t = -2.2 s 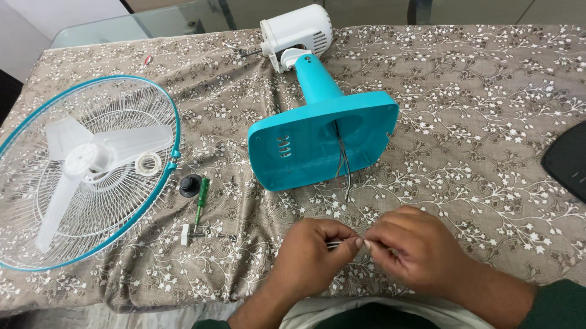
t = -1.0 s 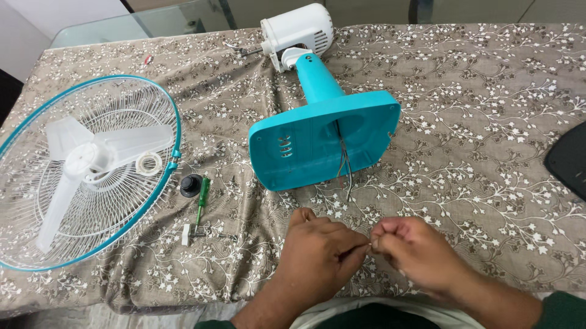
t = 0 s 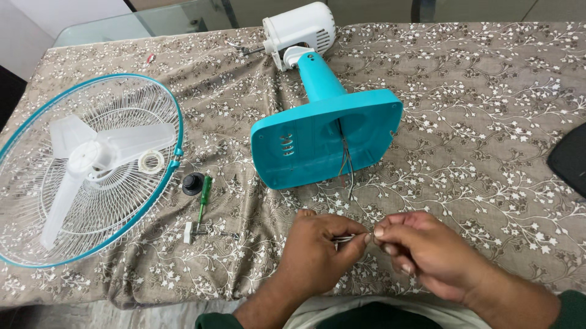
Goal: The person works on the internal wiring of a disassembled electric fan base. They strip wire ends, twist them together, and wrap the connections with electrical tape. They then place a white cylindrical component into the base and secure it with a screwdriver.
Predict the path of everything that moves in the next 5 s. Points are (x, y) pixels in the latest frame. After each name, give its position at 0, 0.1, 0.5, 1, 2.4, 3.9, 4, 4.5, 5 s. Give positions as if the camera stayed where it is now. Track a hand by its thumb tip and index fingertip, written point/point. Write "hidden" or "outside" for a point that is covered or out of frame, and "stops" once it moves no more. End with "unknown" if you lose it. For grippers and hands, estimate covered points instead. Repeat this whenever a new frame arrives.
white cylindrical capacitor with leads: (341, 239) (338, 238) hidden hidden (308, 225) hidden hidden hidden hidden
left hand: (365, 240)/(362, 237) (363, 237)/(360, 235) (360, 235)/(360, 243) (361, 245)/(356, 245) (326, 221)/(325, 222) (356, 198)/(356, 192) (359, 199)/(361, 193) (357, 201)/(361, 196) (361, 202)/(365, 200)
right hand: (379, 229)/(376, 240) (383, 226)/(374, 236) (375, 250)/(367, 232) (372, 239)/(375, 239) (358, 217)/(363, 209) (373, 196)/(373, 192) (373, 200)/(371, 192) (375, 202)/(375, 193) (379, 199)/(371, 195)

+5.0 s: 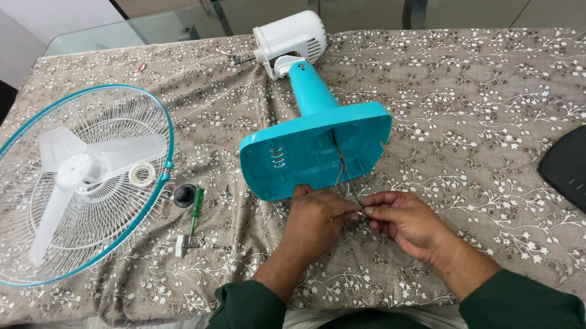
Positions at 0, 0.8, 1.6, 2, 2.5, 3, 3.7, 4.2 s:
bundle of thin fan wires: (342, 169) (343, 168) (343, 169) (342, 170) (338, 169) (332, 169) (332, 167) (327, 168)
left hand: (354, 215)/(357, 213) (355, 211)/(355, 209) (354, 211)/(359, 200) (354, 208)/(355, 206) (346, 206)/(349, 203) (341, 206)/(345, 200) stops
right hand: (373, 209)/(365, 205) (372, 212)/(363, 207) (371, 211)/(364, 208) (370, 210)/(367, 207) (370, 209)/(364, 203) (370, 220)/(360, 205) (360, 208)/(358, 209) (364, 216)/(362, 202)

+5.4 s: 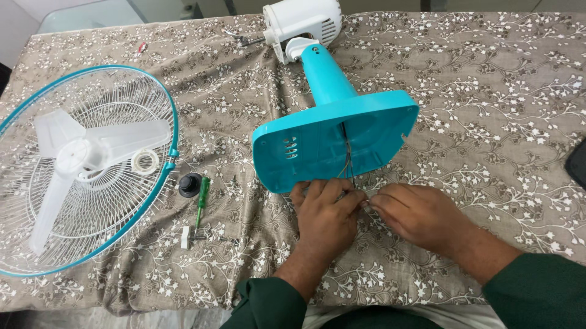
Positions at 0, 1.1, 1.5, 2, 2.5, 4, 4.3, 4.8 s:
right hand: (382, 215)/(375, 202) (379, 207)/(382, 206) (387, 201)/(388, 191) (378, 206)/(384, 203) (387, 204)/(390, 190) (376, 203)/(375, 210) (391, 199)/(390, 188) (378, 214)/(384, 205)

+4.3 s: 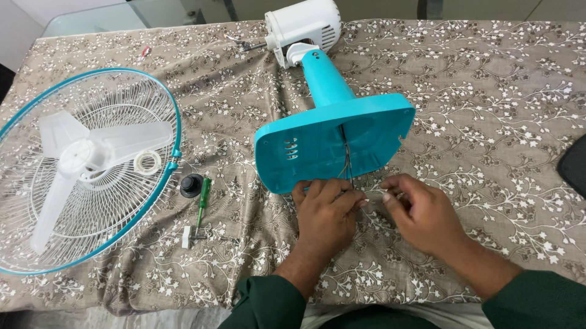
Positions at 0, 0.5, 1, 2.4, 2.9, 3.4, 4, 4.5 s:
right hand: (389, 199)/(388, 189) (376, 214)/(382, 204) (375, 210)/(379, 202) (376, 203)/(374, 208) (377, 210)/(376, 199) (377, 206)/(377, 204) (381, 212)/(372, 199) (373, 202)/(372, 206)

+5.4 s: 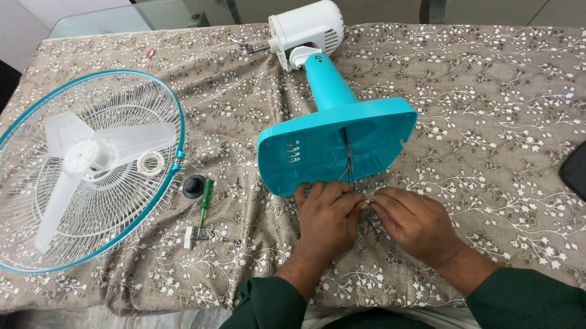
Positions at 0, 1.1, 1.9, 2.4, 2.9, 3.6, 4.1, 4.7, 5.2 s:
right hand: (371, 209)/(375, 196) (383, 209)/(377, 195) (379, 194)/(374, 201) (377, 210)/(378, 198) (374, 213)/(374, 200) (379, 205)/(375, 213) (379, 207)/(376, 202) (377, 207)/(377, 198) (379, 206)/(380, 194)

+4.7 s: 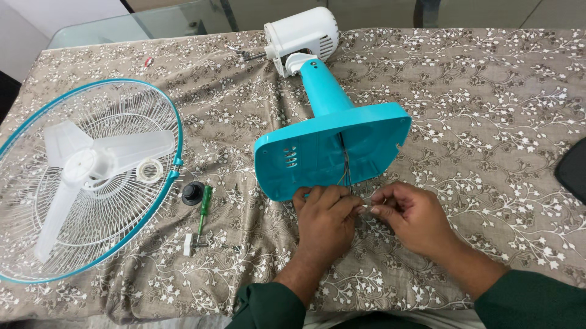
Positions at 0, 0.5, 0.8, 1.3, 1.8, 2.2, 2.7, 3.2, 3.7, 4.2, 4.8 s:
white cylindrical capacitor with leads: hidden hidden (340, 211) (312, 212) stops
left hand: (360, 206)/(358, 204) (364, 209)/(363, 201) (339, 203)/(337, 192) (252, 244)/(249, 239) (190, 272)/(185, 265) (226, 263)/(220, 251) (209, 247)/(202, 239) (209, 241)/(206, 235) (220, 200)/(224, 189) (222, 199)/(219, 197) (219, 247)/(217, 231)
right hand: (375, 210)/(374, 201) (377, 209)/(377, 196) (397, 211)/(398, 196) (386, 226)/(392, 223) (331, 248)/(339, 239) (326, 248)/(334, 239) stops

